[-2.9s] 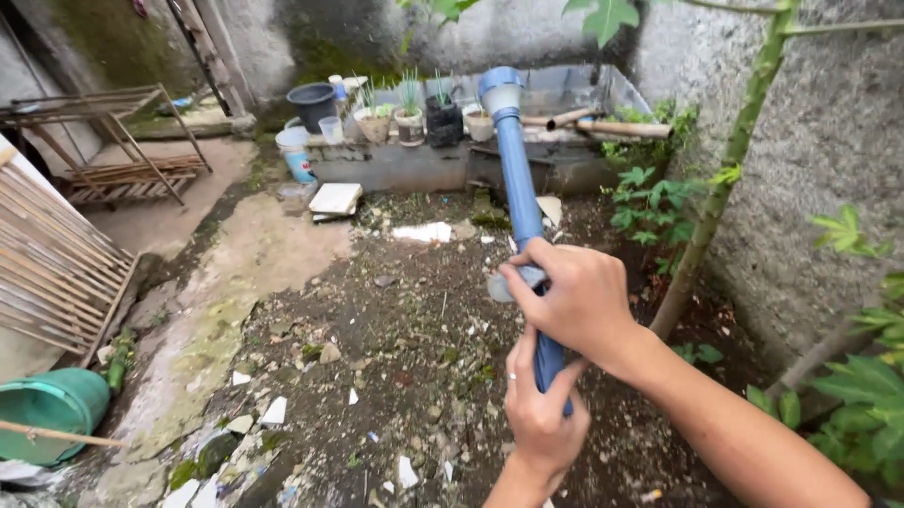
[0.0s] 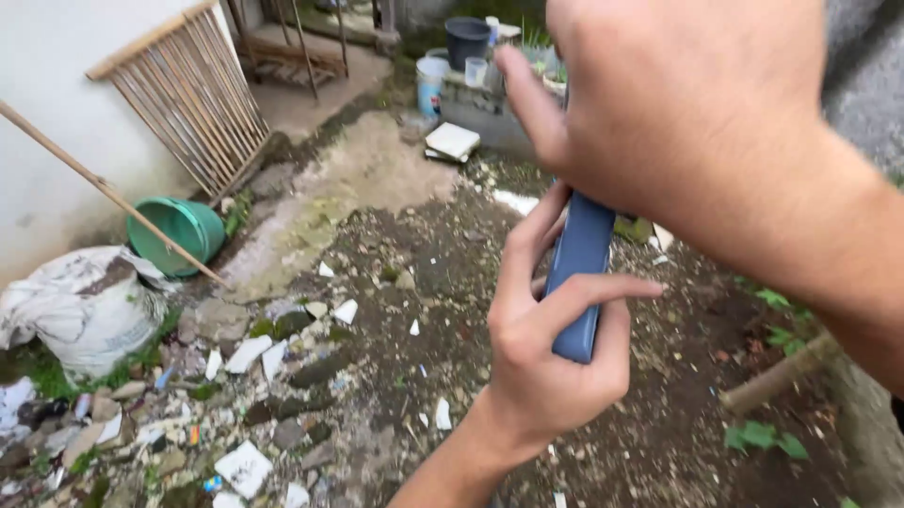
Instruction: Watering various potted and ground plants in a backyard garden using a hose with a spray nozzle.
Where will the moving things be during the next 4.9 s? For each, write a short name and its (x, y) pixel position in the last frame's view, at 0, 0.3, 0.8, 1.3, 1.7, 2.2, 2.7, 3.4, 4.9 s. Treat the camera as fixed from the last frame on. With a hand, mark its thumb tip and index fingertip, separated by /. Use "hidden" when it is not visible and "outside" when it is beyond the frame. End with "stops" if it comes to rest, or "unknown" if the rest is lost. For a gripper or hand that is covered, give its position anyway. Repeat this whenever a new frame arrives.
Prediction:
blue spray nozzle wand: (588, 233) outside (440, 9) outside outside outside outside outside (519, 71)
left hand: (604, 288)/(653, 287) (499, 211)/(523, 206) (462, 214)/(436, 174) unknown
right hand: (515, 38)/(613, 55) (420, 13)/(506, 54) (315, 0)/(368, 25) outside outside outside outside (207, 15)/(194, 43) (479, 82)/(493, 93)

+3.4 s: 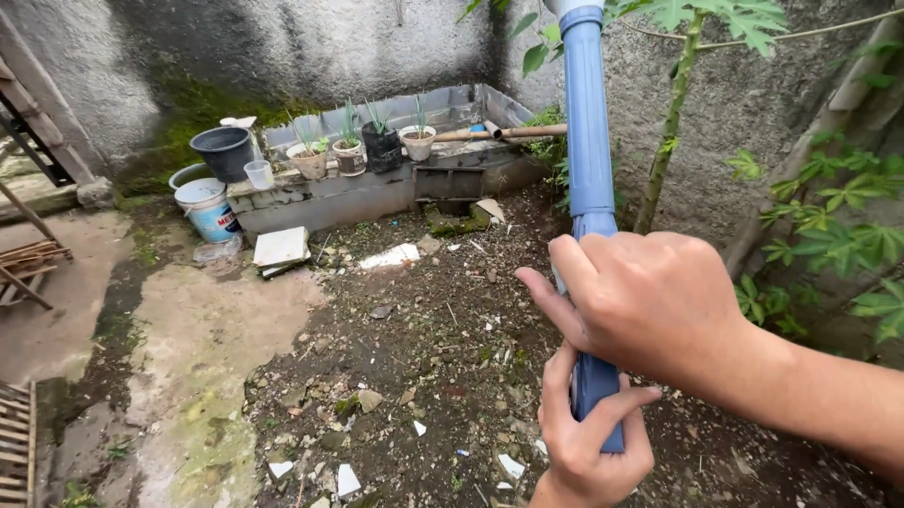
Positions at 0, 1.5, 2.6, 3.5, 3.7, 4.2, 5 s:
blue spray nozzle wand: (593, 217) (540, 164) (513, 132) (429, 119) (441, 115) (457, 116) (412, 21)
left hand: (618, 378)/(650, 384) (563, 243)/(582, 244) (505, 202)/(511, 203) (429, 188)/(434, 187) (430, 179)/(433, 188) (430, 184)/(430, 189) (402, 129)/(397, 124)
right hand: (524, 269)/(597, 295) (514, 186)/(543, 188) (485, 155)/(507, 157) (393, 135)/(410, 137) (403, 130)/(421, 135) (423, 129)/(435, 136) (369, 38)/(382, 33)

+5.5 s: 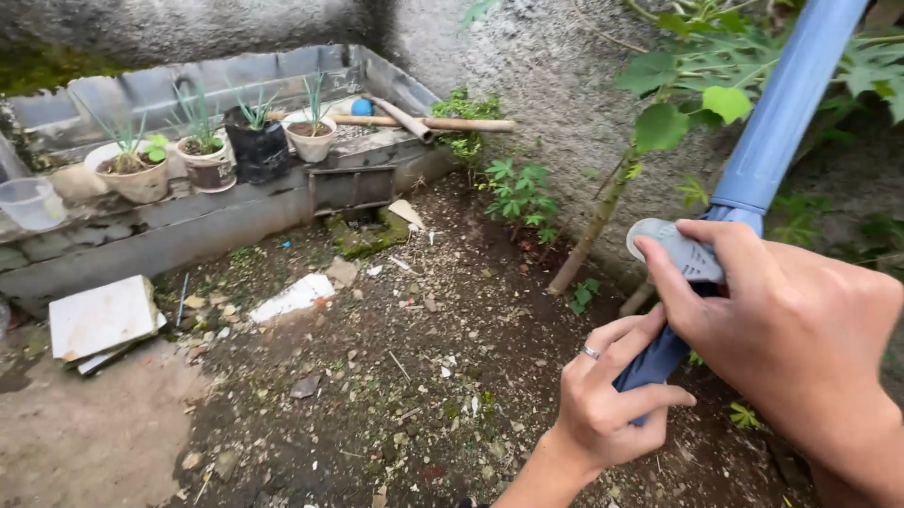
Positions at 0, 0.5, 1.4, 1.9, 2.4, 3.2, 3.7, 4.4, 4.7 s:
blue spray nozzle wand: (736, 212) (616, 154) (502, 2) outside outside outside outside outside outside
left hand: (652, 381)/(696, 399) (575, 310)/(603, 309) (496, 130)/(512, 130) (472, 110)/(484, 108) (440, 80)/(449, 75) (361, 58)/(364, 54) (329, 51)/(330, 44) (354, 58)/(356, 53) (371, 46)/(371, 47)
right hand: (655, 233)/(700, 239) (564, 181)/(597, 185) (457, 31)/(489, 42) (445, 20)/(469, 29) outside/(444, 3) outside outside outside outside

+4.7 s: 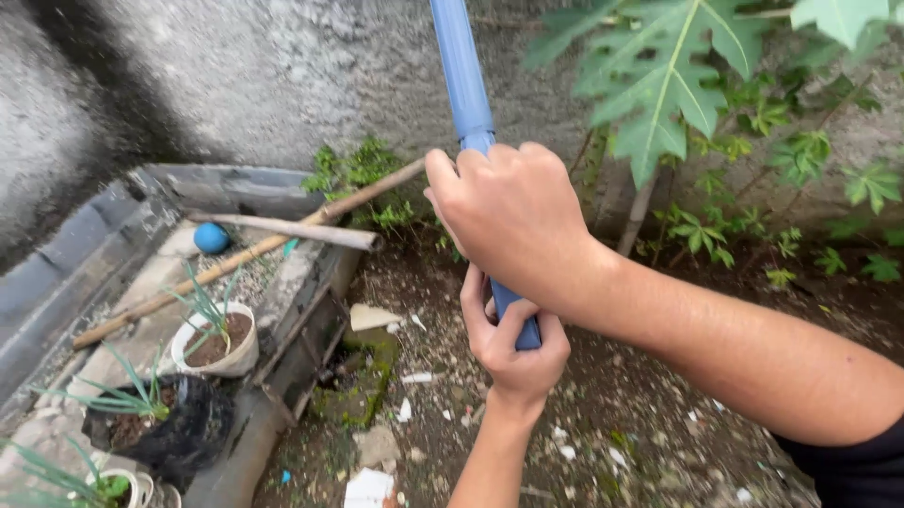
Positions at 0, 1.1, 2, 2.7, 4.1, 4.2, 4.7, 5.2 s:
blue spray nozzle wand: (476, 135) (477, 135) (385, 107) (412, 98) (503, 60) (505, 55) (488, 6) outside
left hand: (530, 301)/(545, 308) (522, 237)/(523, 235) (427, 191)/(428, 183) (427, 204)/(434, 202) (488, 146)/(493, 141) (492, 138)/(498, 133) (483, 96)/(492, 96) (462, 61)/(476, 62)
right hand: (431, 182)/(466, 199) (460, 161)/(470, 175) (364, 133)/(372, 138) (374, 113)/(382, 121) (482, 74)/(491, 84) (485, 69)/(495, 78) (471, 21)/(476, 21) outside

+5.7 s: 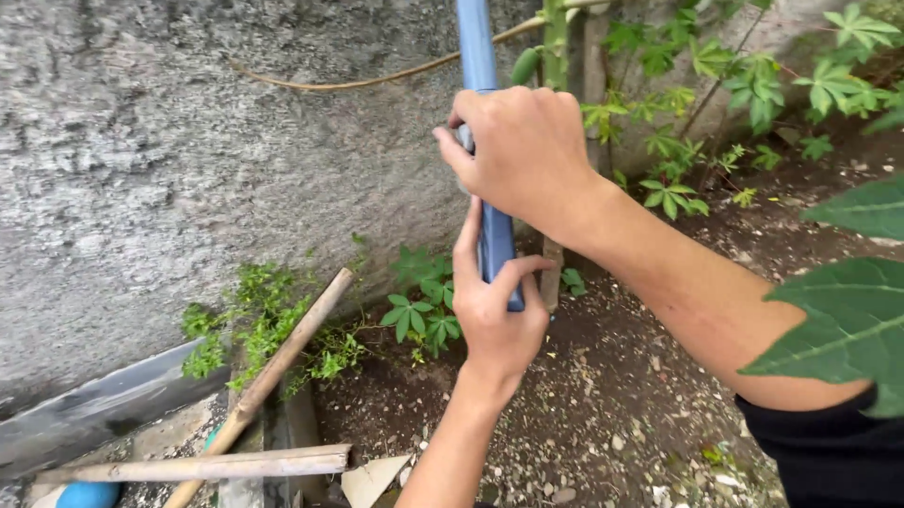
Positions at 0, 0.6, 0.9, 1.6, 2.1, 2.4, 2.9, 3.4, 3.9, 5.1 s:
blue spray nozzle wand: (480, 85) (597, 148) (587, 163) (574, 232) (569, 282) (567, 303) (565, 333) (572, 363) (536, 406) outside
left hand: (522, 261)/(544, 261) (602, 306)/(641, 310) (596, 311)/(629, 317) (584, 347)/(604, 358) (582, 385)/(598, 396) (584, 405)/(596, 416) (586, 437)/(594, 447) (595, 471)/(605, 479) (570, 506)/(580, 504) outside
right hand: (438, 127)/(466, 130) (566, 178)/(574, 182) (556, 190)/(566, 196) (546, 260)/(556, 259) (543, 301)/(554, 300) (543, 323)/(554, 322) (546, 352)/(557, 351) (556, 385)/(567, 383) (525, 414)/(537, 415) outside

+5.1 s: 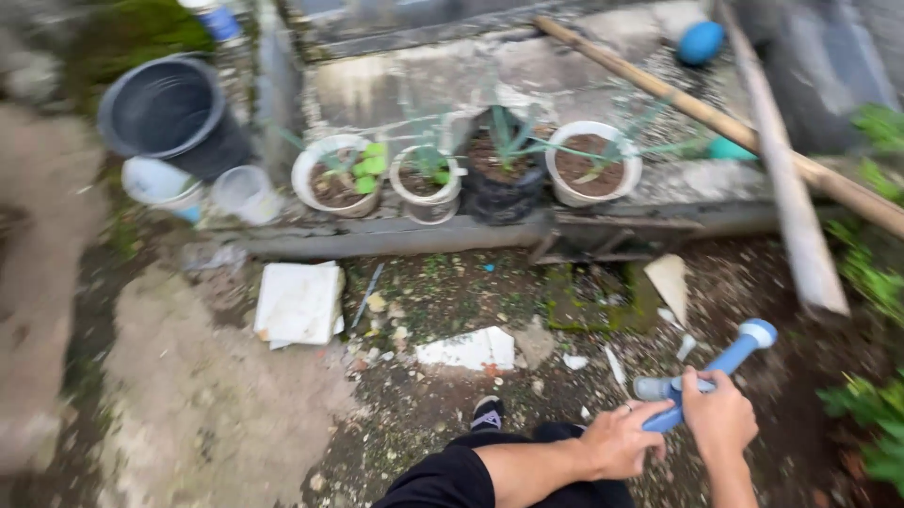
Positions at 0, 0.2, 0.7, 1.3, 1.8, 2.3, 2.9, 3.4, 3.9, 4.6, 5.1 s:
blue spray nozzle wand: (709, 377) (671, 331) (603, 272) (547, 311) (434, 304) (303, 373) (161, 361) outside outside outside outside
left hand: (638, 454)/(654, 457) (623, 422)/(645, 407) (609, 368)/(601, 320) (570, 395)/(545, 356) (456, 382)/(447, 369) (326, 446)/(315, 428) (177, 428)/(170, 419) (12, 373)/(5, 366) outside outside outside
right hand: (689, 373)/(692, 384) (649, 332)/(656, 343) (582, 281)/(590, 290) (527, 324)/(535, 322) (415, 329)/(427, 315) (296, 401)/(298, 390) (147, 388)/(161, 379) outside outside outside outside

